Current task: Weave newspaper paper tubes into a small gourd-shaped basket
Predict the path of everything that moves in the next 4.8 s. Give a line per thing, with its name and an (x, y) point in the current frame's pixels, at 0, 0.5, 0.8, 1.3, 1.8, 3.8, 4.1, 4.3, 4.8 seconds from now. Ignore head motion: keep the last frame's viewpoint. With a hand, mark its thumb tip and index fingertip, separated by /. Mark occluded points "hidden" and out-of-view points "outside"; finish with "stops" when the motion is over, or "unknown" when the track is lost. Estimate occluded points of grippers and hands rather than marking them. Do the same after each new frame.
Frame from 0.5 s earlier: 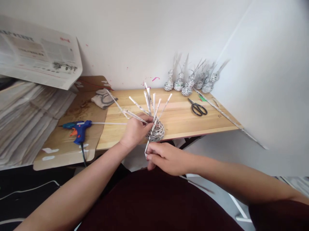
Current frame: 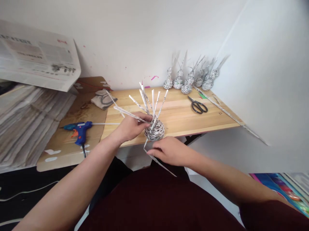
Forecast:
left hand: (150, 124)/(154, 121) (151, 121)/(153, 122) (153, 121)/(154, 120) (154, 120)/(154, 120) (154, 119)/(156, 119) (152, 121)/(151, 121) (151, 120)/(151, 121) (150, 120)/(151, 121) (148, 122)/(148, 122)
right hand: (149, 151)/(159, 156) (159, 122)/(157, 118) (158, 122)/(157, 120) (155, 124)/(155, 118) (155, 122)/(154, 119) unknown

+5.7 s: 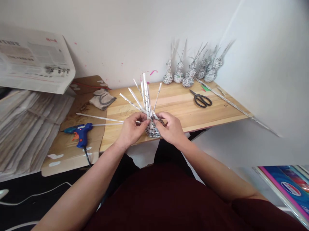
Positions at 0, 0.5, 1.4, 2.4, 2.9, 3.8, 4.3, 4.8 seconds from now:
woven newspaper basket with protruding tubes: (153, 127) (152, 127) (149, 126) (150, 126) (149, 126) (148, 111) (110, 89) (98, 97)
blue hot glue gun: (81, 132) (81, 132) (81, 132) (81, 132) (81, 132) (81, 132) (109, 138) (139, 145)
left hand: (150, 121)/(148, 122) (149, 119)/(147, 121) (144, 116)/(146, 116) (144, 116)/(145, 117) (143, 115)/(146, 116) (148, 99)/(145, 102) (102, 65)/(99, 68) (82, 86)/(84, 88)
right hand: (156, 120)/(154, 117) (153, 119)/(153, 119) (148, 117)/(150, 117) (150, 117)/(151, 115) (149, 119)/(150, 114) (115, 163)/(113, 166) unknown

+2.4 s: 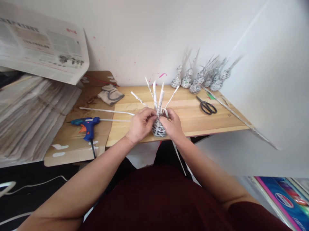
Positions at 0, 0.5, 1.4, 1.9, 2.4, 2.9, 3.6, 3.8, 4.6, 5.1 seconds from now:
woven newspaper basket with protruding tubes: (159, 126) (158, 127) (161, 112) (140, 86) (117, 92) (139, 119) (141, 122) stops
blue hot glue gun: (88, 125) (88, 125) (88, 125) (117, 134) (147, 144) (206, 118) (162, 128) (160, 127) stops
left hand: (154, 116)/(156, 117) (154, 115)/(156, 116) (162, 100)/(159, 103) (137, 63)/(134, 66) (105, 80)/(105, 82) (131, 113)/(129, 116) (134, 117)/(133, 117) (135, 118)/(134, 116) (134, 121)/(137, 123) (135, 121)/(137, 124)
right hand: (160, 117)/(161, 116) (159, 119)/(160, 115) (125, 159)/(123, 162) unknown

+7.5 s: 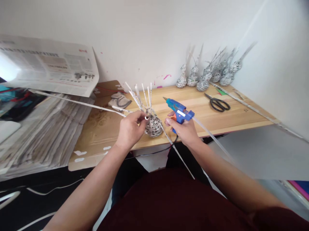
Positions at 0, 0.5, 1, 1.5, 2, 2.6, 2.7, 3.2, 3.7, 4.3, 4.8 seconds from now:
woven newspaper basket with protruding tubes: (153, 125) (153, 125) (152, 126) (152, 127) (154, 127) (153, 126) (152, 125) (152, 126) (147, 119) (153, 123) (155, 120)
blue hot glue gun: (179, 111) (165, 104) (162, 106) (161, 107) (162, 109) (164, 107) (166, 107) (164, 108) (183, 109) (179, 113) (176, 113)
left hand: (145, 119)/(146, 119) (146, 118)/(149, 118) (146, 118)/(147, 116) (146, 117)/(148, 117) (147, 117)/(151, 117) (147, 115)/(149, 115) (145, 116)/(147, 114) (148, 118)/(147, 119) (137, 114)/(138, 113) (152, 125)/(146, 116) (158, 129)/(149, 117)
right hand: (166, 118)/(169, 116) (153, 117)/(157, 111) (152, 118)/(155, 113) (151, 120)/(154, 115) (149, 121)/(153, 116) (150, 120)/(154, 113) (151, 120)/(156, 113) (152, 121)/(155, 115) (166, 115)/(170, 113) (168, 122)/(169, 116) (164, 121)/(166, 117)

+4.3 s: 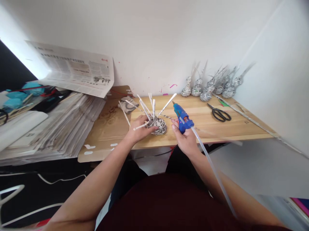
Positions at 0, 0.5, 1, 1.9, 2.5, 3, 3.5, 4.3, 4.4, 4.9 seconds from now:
blue hot glue gun: (182, 119) (180, 119) (179, 113) (178, 112) (180, 113) (176, 117) (174, 116) stops
left hand: (157, 127)/(153, 119) (163, 132)/(155, 120) (162, 129)/(156, 122) (162, 127)/(162, 124) (159, 122)/(161, 123) (158, 124)/(159, 124) (159, 121)/(159, 121) stops
right hand: (172, 125)/(174, 121) (169, 125)/(170, 121) (168, 121)/(171, 116) (165, 119)/(170, 116) (166, 119)/(169, 117) (163, 123)/(167, 120) (164, 122)/(167, 119) (163, 121)/(166, 119) (163, 121)/(166, 119) (162, 124)/(166, 122)

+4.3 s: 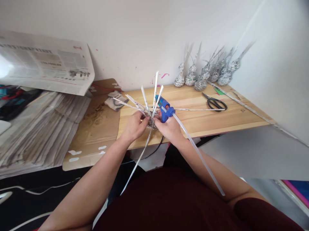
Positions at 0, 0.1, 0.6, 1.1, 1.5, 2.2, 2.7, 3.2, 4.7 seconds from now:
woven newspaper basket with protruding tubes: (152, 121) (152, 120) (152, 119) (152, 119) (153, 118) (136, 112) (103, 89) (121, 112) (154, 122)
blue hot glue gun: (165, 109) (165, 108) (164, 110) (167, 110) (167, 108) (171, 119) (113, 134) (107, 134) (105, 128)
left hand: (149, 117)/(148, 118) (149, 118)/(148, 118) (150, 118)/(149, 119) (152, 118)/(151, 118) (151, 117)/(149, 117) (129, 109)/(129, 109) (83, 74)/(85, 77) (111, 103)/(112, 104) (151, 122)/(149, 122)
right hand: (154, 117)/(157, 115) (154, 117)/(157, 115) (153, 120)/(157, 118) (156, 119)/(159, 116) (156, 117)/(159, 114) (170, 127)/(170, 120) (123, 140)/(119, 133) (120, 136)/(118, 133) (153, 118)/(151, 118)

